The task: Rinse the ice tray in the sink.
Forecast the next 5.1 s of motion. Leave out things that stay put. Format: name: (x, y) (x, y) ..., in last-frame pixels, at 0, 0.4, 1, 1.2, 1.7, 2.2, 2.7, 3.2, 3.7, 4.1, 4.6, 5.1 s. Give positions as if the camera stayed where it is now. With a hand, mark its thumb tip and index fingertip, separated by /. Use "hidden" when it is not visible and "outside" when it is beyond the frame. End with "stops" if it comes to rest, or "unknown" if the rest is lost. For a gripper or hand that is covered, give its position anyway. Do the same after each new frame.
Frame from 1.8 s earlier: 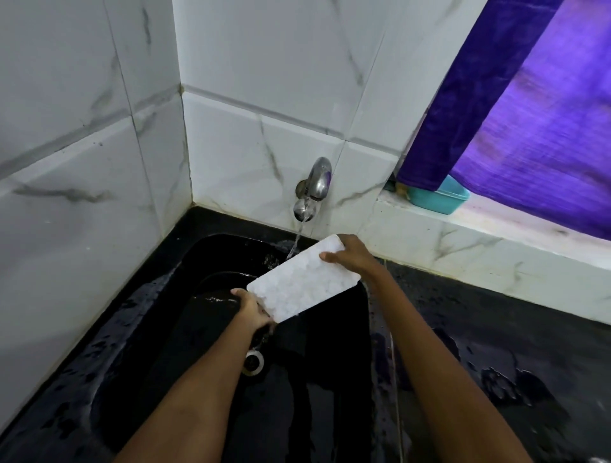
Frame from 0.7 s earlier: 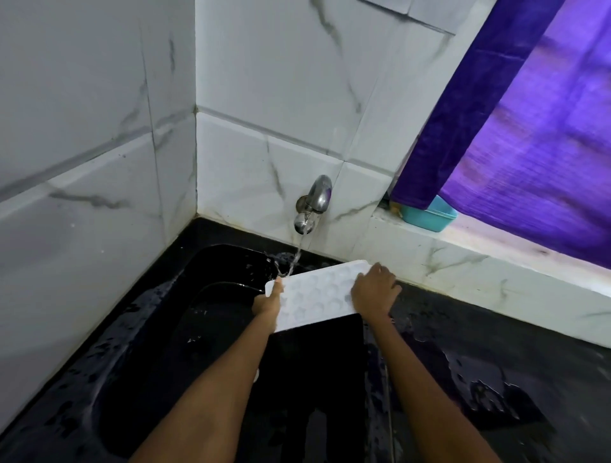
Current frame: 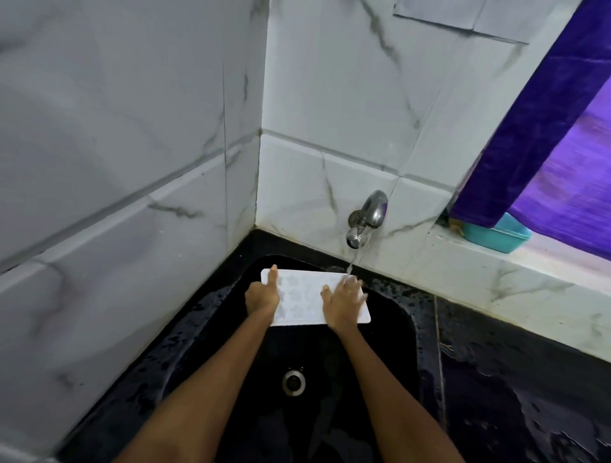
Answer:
white ice tray: (313, 298) (321, 323) (333, 307) (323, 314) (316, 322) (316, 335) (340, 288) (332, 323) (331, 327) (337, 313) (341, 335) (402, 361)
left hand: (275, 267)/(268, 291) (320, 275)/(301, 287) (336, 271)/(324, 276) (330, 275)/(319, 282) (318, 300)/(315, 298) (284, 332)/(298, 318) (280, 294)/(297, 279) (283, 320)/(282, 308) (280, 314)/(284, 309) (284, 305)/(288, 292) (282, 332)/(286, 321) (350, 339)/(339, 330)
right hand: (326, 287)/(343, 279) (330, 288)/(324, 286) (355, 234)/(352, 243) (348, 232)/(347, 239) (358, 291)/(358, 286) (358, 345)/(366, 335) (396, 297)/(394, 284) (388, 316)/(389, 312) (387, 319)/(387, 316) (394, 326)/(397, 323) (401, 356)/(404, 362) (469, 373)/(482, 360)

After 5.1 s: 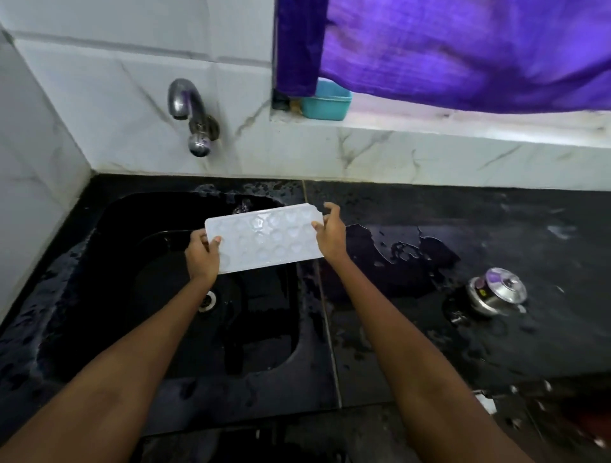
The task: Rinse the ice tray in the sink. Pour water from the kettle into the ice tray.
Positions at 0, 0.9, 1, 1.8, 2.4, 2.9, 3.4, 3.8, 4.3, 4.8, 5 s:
white ice tray: (265, 238) (396, 310) (396, 311) (400, 315) (394, 310) (395, 312) stops
small steel kettle: (496, 292) (496, 292) (496, 292) (493, 291) (497, 298) (482, 283) (409, 286) (404, 286) stops
left hand: (216, 239)/(207, 236) (348, 303)/(346, 310) (349, 304)/(350, 310) (351, 308)/(347, 310) (345, 313)/(336, 307) (346, 319)/(332, 315) (339, 315)/(342, 331) (347, 316)/(346, 327) (346, 316)/(336, 318) stops
right hand: (315, 224)/(325, 211) (438, 298)/(440, 293) (438, 299)/(441, 293) (504, 294)/(503, 310) (500, 299)/(516, 316) (499, 277)/(527, 291) (417, 274)/(448, 281) (408, 273)/(439, 279) (404, 270)/(436, 276) (398, 269)/(431, 274) (399, 269)/(430, 275)

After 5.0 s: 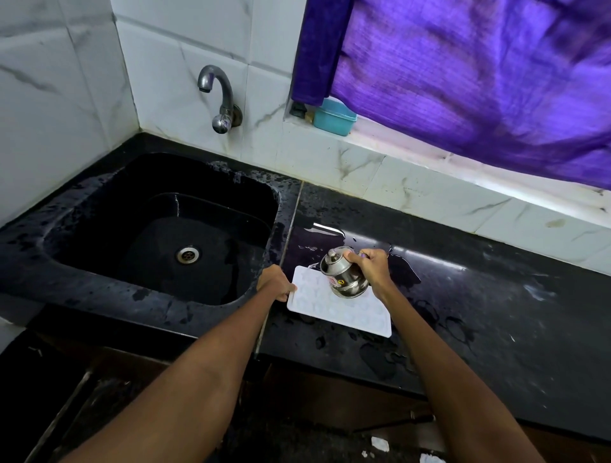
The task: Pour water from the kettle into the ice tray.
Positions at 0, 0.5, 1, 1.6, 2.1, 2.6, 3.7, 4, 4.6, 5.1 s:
small steel kettle: (345, 272) (354, 270) (358, 278) (361, 279) (367, 273) (377, 288) (380, 290) (380, 288) (390, 284) (392, 291)
right hand: (346, 256)/(366, 263) (364, 254)/(380, 265) (365, 261)/(384, 270) (369, 263)/(387, 273) (378, 257)/(387, 266) (386, 270)/(403, 283) (388, 273)/(405, 285) (387, 270)/(405, 282) (401, 270)/(411, 279) (401, 274)/(414, 285)

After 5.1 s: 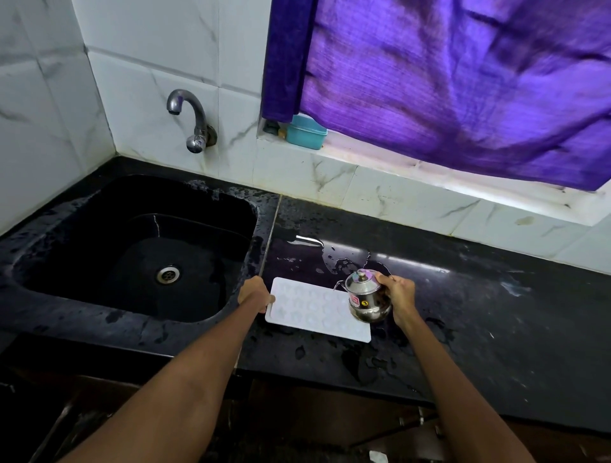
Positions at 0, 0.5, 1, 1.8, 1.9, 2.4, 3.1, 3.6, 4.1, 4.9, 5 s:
small steel kettle: (368, 296) (369, 296) (370, 296) (380, 295) (381, 298) (383, 304) (384, 305) (390, 293) (393, 308) stops
right hand: (375, 278)/(387, 288) (375, 278)/(386, 288) (377, 278)/(387, 289) (388, 276)/(398, 286) (388, 280)/(399, 291) (389, 285)/(400, 297) (392, 287)/(400, 299) (401, 276)/(412, 287) (401, 291)/(414, 304) stops

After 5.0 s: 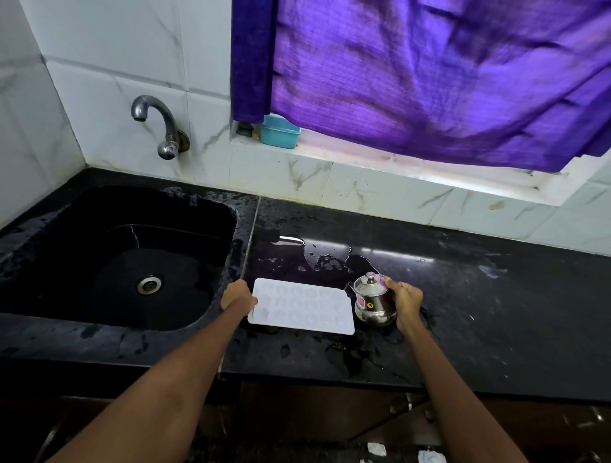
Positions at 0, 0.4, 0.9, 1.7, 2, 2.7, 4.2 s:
small steel kettle: (374, 300) (379, 293) (378, 312) (379, 314) (377, 309) (366, 306) (353, 301)
right hand: (382, 282)/(392, 293) (387, 276)/(395, 285) (384, 296)/(396, 307) (384, 295)/(397, 308) (383, 291)/(396, 303) (370, 287)/(381, 298) (357, 281)/(369, 291)

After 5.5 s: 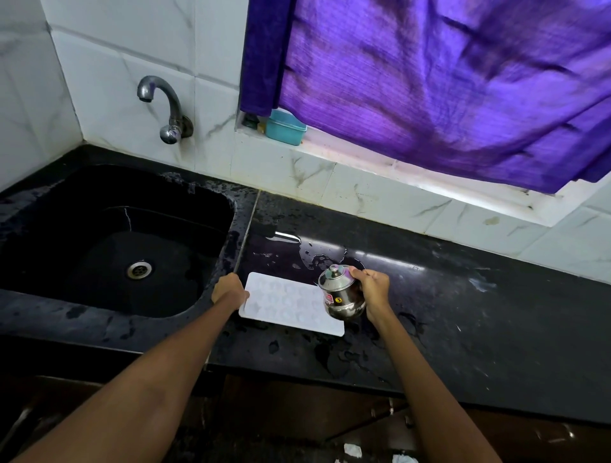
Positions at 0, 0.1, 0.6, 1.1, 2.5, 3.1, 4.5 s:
small steel kettle: (342, 292) (339, 291) (332, 297) (334, 292) (313, 294) (311, 296) (297, 287)
right hand: (349, 272)/(357, 284) (345, 270)/(355, 282) (334, 276)/(352, 287) (335, 271)/(353, 281) (314, 272)/(333, 283) (314, 274)/(331, 284) (296, 264)/(315, 274)

